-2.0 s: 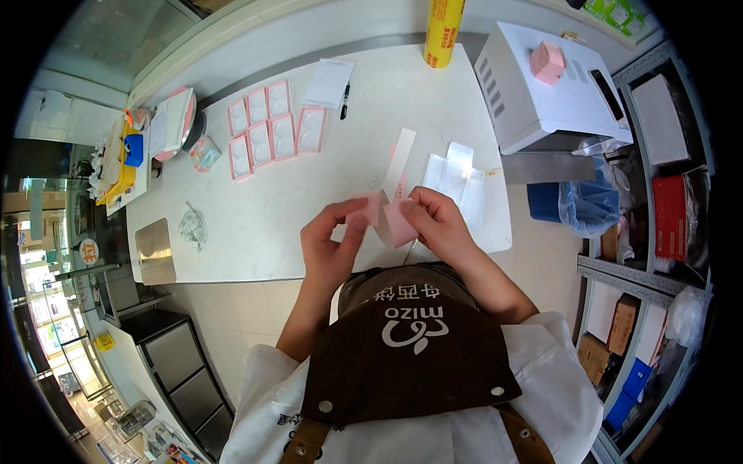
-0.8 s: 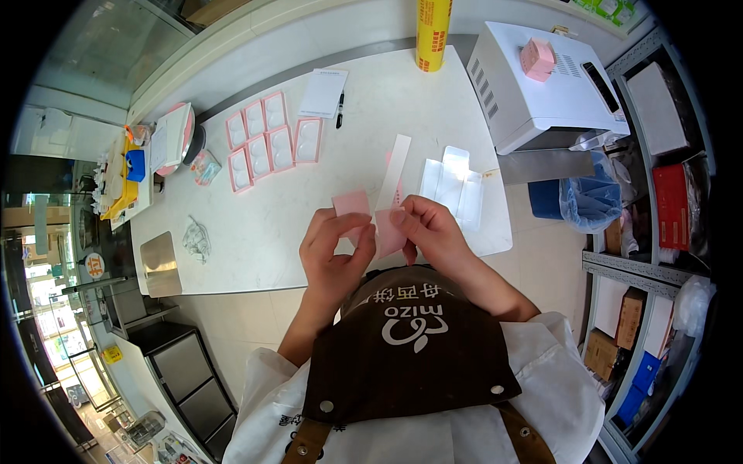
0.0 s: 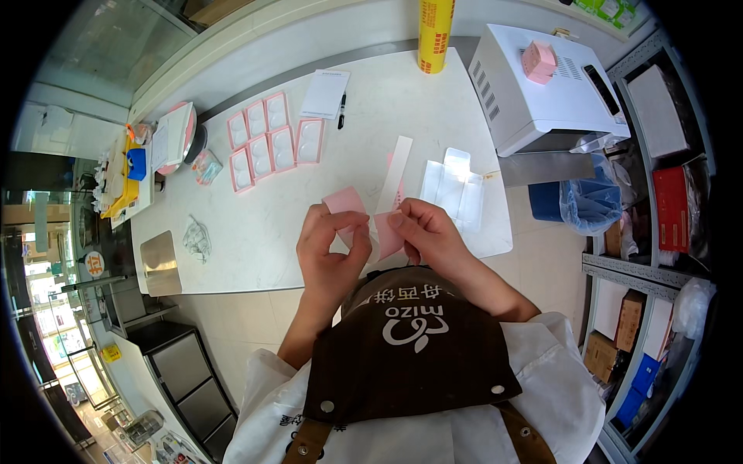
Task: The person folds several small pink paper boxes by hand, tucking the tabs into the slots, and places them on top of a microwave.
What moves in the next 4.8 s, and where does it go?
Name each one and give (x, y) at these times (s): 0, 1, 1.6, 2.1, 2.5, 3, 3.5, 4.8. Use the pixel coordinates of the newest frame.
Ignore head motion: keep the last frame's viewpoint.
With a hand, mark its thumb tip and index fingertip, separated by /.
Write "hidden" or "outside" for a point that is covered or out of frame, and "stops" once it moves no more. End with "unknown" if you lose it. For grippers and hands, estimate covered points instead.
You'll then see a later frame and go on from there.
pink paper box sleeve: (367, 224) (375, 233) (374, 222) (372, 222) (380, 211) (379, 226) (385, 224) (381, 200)
left hand: (356, 226)/(356, 214) (360, 235)/(356, 209) (354, 229)/(364, 210) (349, 226)/(355, 195) (364, 224)/(365, 194) (367, 233)/(373, 208) (367, 235)/(375, 205) (366, 224)/(361, 192)
right hand: (393, 216)/(397, 233) (395, 215)/(383, 210) (394, 224)/(383, 195) (389, 233)/(379, 191) (382, 243)/(368, 196) (380, 252)/(365, 192) (381, 252)/(382, 184) (393, 222)/(395, 216)

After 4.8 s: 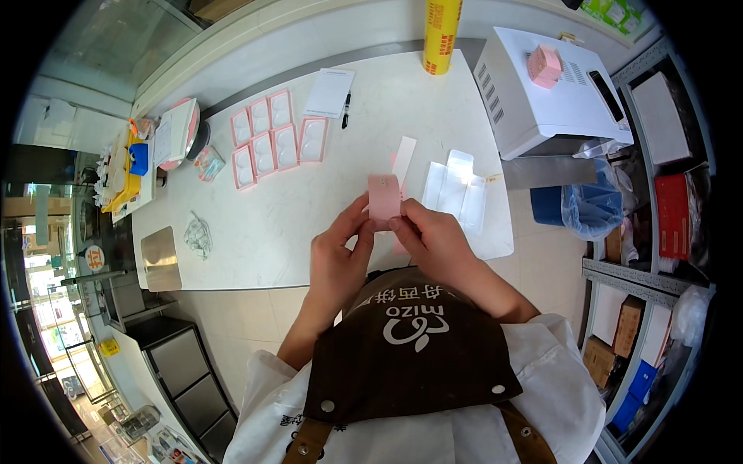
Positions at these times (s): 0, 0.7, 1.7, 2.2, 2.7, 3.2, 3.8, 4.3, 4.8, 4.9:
pink paper box sleeve: (384, 201) (368, 234) (361, 242) (402, 283) (484, 294) (558, 107) stops
pink paper box sleeve: (402, 162) (402, 162) (402, 162) (402, 162) (402, 162) (402, 162) (402, 162) (404, 190) (472, 220) (494, 259)
left hand: (368, 225)/(364, 192) (353, 216)/(364, 204) (350, 247)/(359, 208) (389, 278)/(404, 251) (429, 305)/(424, 273) (420, 287)/(416, 272) (387, 227)/(369, 220) (383, 232)/(380, 233) (385, 244)/(389, 241) (395, 256)/(398, 253)
right hand: (395, 223)/(397, 218) (391, 242)/(386, 229) (383, 265)/(388, 242) (431, 293)/(432, 268) (509, 292)/(508, 283) (564, 122)/(562, 106) (451, 266)/(441, 251) (446, 262)/(435, 246) (474, 267)/(459, 239) (485, 258)/(474, 214)

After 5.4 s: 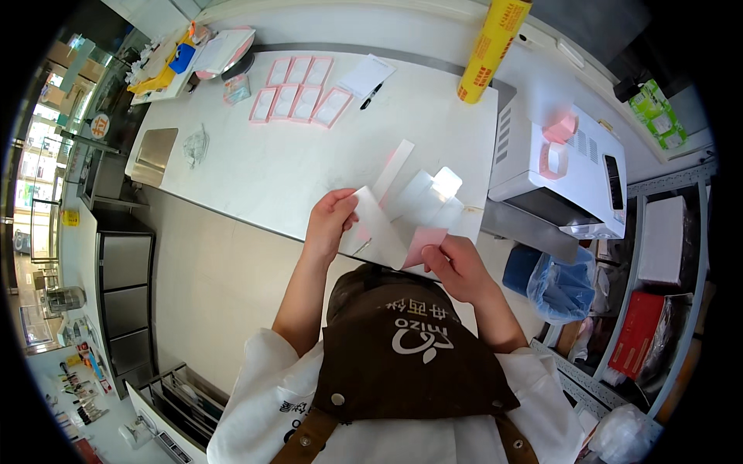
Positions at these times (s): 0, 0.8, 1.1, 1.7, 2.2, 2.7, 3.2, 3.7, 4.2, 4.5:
pink paper box sleeve: (394, 238) (385, 188) (381, 183) (368, 189) (370, 190) (370, 192) (370, 197) (372, 184) (377, 181) (385, 171)
left hand: (355, 198)/(357, 194) (360, 189)/(361, 178) (358, 186)/(361, 176) (350, 188)/(353, 176) (351, 187)/(355, 176) (350, 190)/(355, 179) (349, 192)/(355, 179) (357, 189)/(364, 177) (353, 181)/(372, 163) (372, 177)/(376, 162)
right hand: (423, 252)/(416, 251) (408, 190)/(388, 196) (408, 184)/(386, 189) (392, 192)/(376, 204) (390, 196)/(373, 207) (391, 195)/(371, 206) (392, 194)/(369, 208) (387, 195)/(385, 212) (383, 201)/(389, 211) (380, 198)/(384, 201)

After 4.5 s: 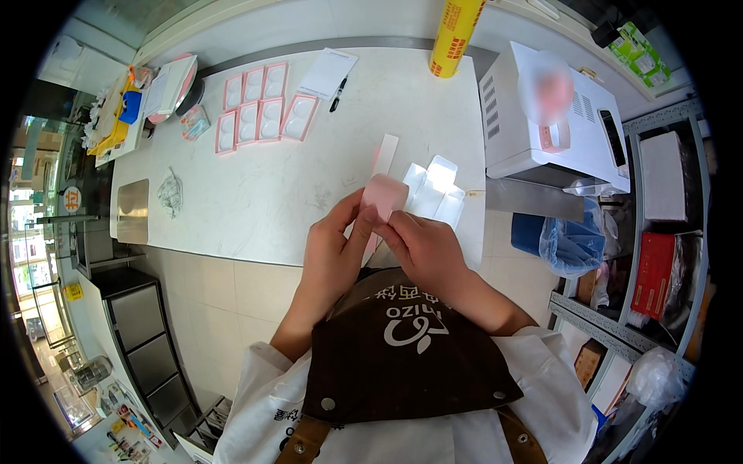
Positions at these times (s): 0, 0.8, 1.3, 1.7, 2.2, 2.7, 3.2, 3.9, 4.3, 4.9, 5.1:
pink paper box sleeve: (383, 200) (381, 201) (370, 227) (363, 216) (380, 222) (378, 218) (391, 223) (563, 128) stops
pink paper box sleeve: (384, 159) (384, 159) (384, 159) (384, 159) (384, 159) (384, 159) (384, 159) (384, 159) (384, 159) (379, 161) (417, 210)
left hand: (370, 209)/(369, 188) (373, 210)/(368, 183) (369, 220)/(373, 208) (365, 215)/(359, 169) (379, 225)/(384, 198) (383, 225)/(390, 196) (368, 205)/(375, 174) (368, 234)/(350, 221) (362, 236)/(350, 232) (335, 201)/(341, 197) (337, 210)/(344, 209)
right hand: (383, 230)/(388, 229) (394, 228)/(395, 225) (391, 235)/(395, 228) (394, 239)/(393, 231) (397, 227)/(399, 217) (395, 229)/(396, 211) (430, 215)/(429, 192) (589, 141)/(595, 133) (444, 190)/(438, 184) (417, 207)/(410, 198) (425, 204)/(423, 171)

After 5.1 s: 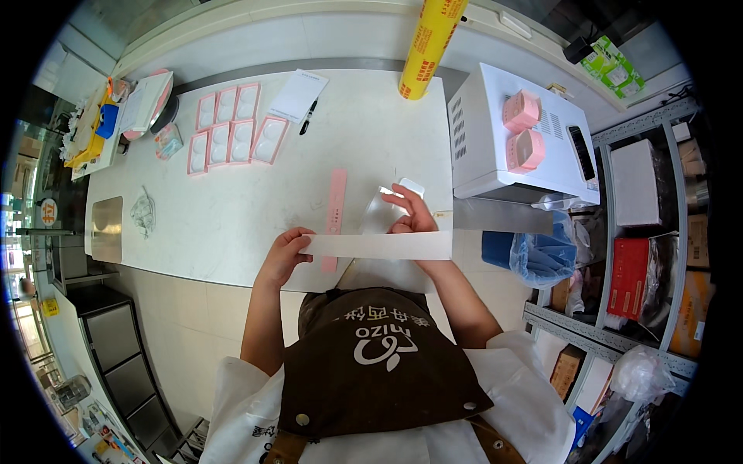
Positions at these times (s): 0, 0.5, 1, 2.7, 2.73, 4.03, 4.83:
pink paper box sleeve: (377, 245) (345, 253) (338, 254) (333, 229) (332, 229) (340, 219) (328, 242)
left hand: (305, 235)/(312, 233) (312, 226)/(311, 235) (333, 241)/(330, 223) (327, 232)/(327, 207) (327, 232)/(327, 206) (331, 233)/(334, 219) (309, 225)/(321, 208)
right hand: (391, 228)/(389, 195) (370, 250)/(376, 256) (368, 239)/(371, 256) (358, 244)/(360, 249) (357, 245)/(360, 249) (359, 237)/(364, 233) (360, 251)/(361, 237)

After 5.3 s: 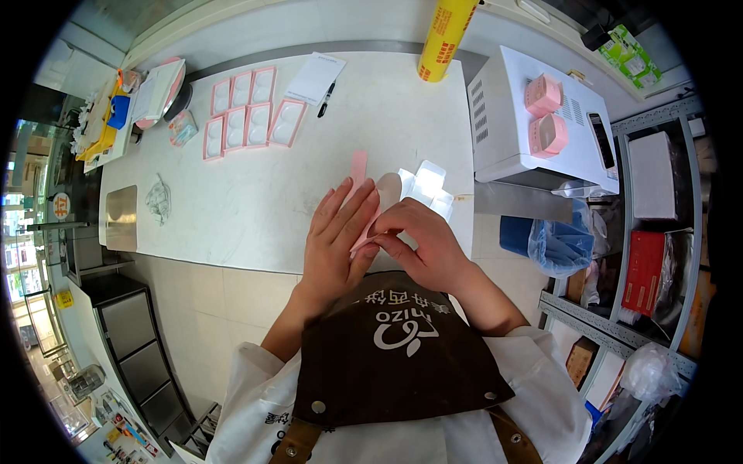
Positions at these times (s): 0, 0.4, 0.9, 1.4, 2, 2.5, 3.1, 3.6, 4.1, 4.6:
pink paper box sleeve: (378, 209) (360, 209) (350, 212) (496, 128) (558, 127) (553, 132) stops
pink paper box sleeve: (359, 169) (359, 169) (359, 169) (359, 169) (359, 169) (381, 188) (468, 180) (384, 222) (378, 222) (372, 220)
left hand: (379, 240)/(374, 193) (347, 215)/(336, 175) (320, 200)/(337, 173) (335, 195)/(338, 183) (350, 247)/(331, 231) (343, 235)/(338, 230) (371, 231)/(372, 227) (356, 199)/(357, 186) (362, 224)/(357, 208) (354, 226)/(358, 207)
right hand: (380, 241)/(379, 226) (384, 233)/(386, 220) (388, 223)/(387, 202) (505, 162)/(510, 151) (570, 146)/(567, 140) (582, 157)/(577, 139) (456, 161)/(442, 155) (410, 200)/(404, 205) (404, 210)/(404, 224) (397, 209)/(395, 228)

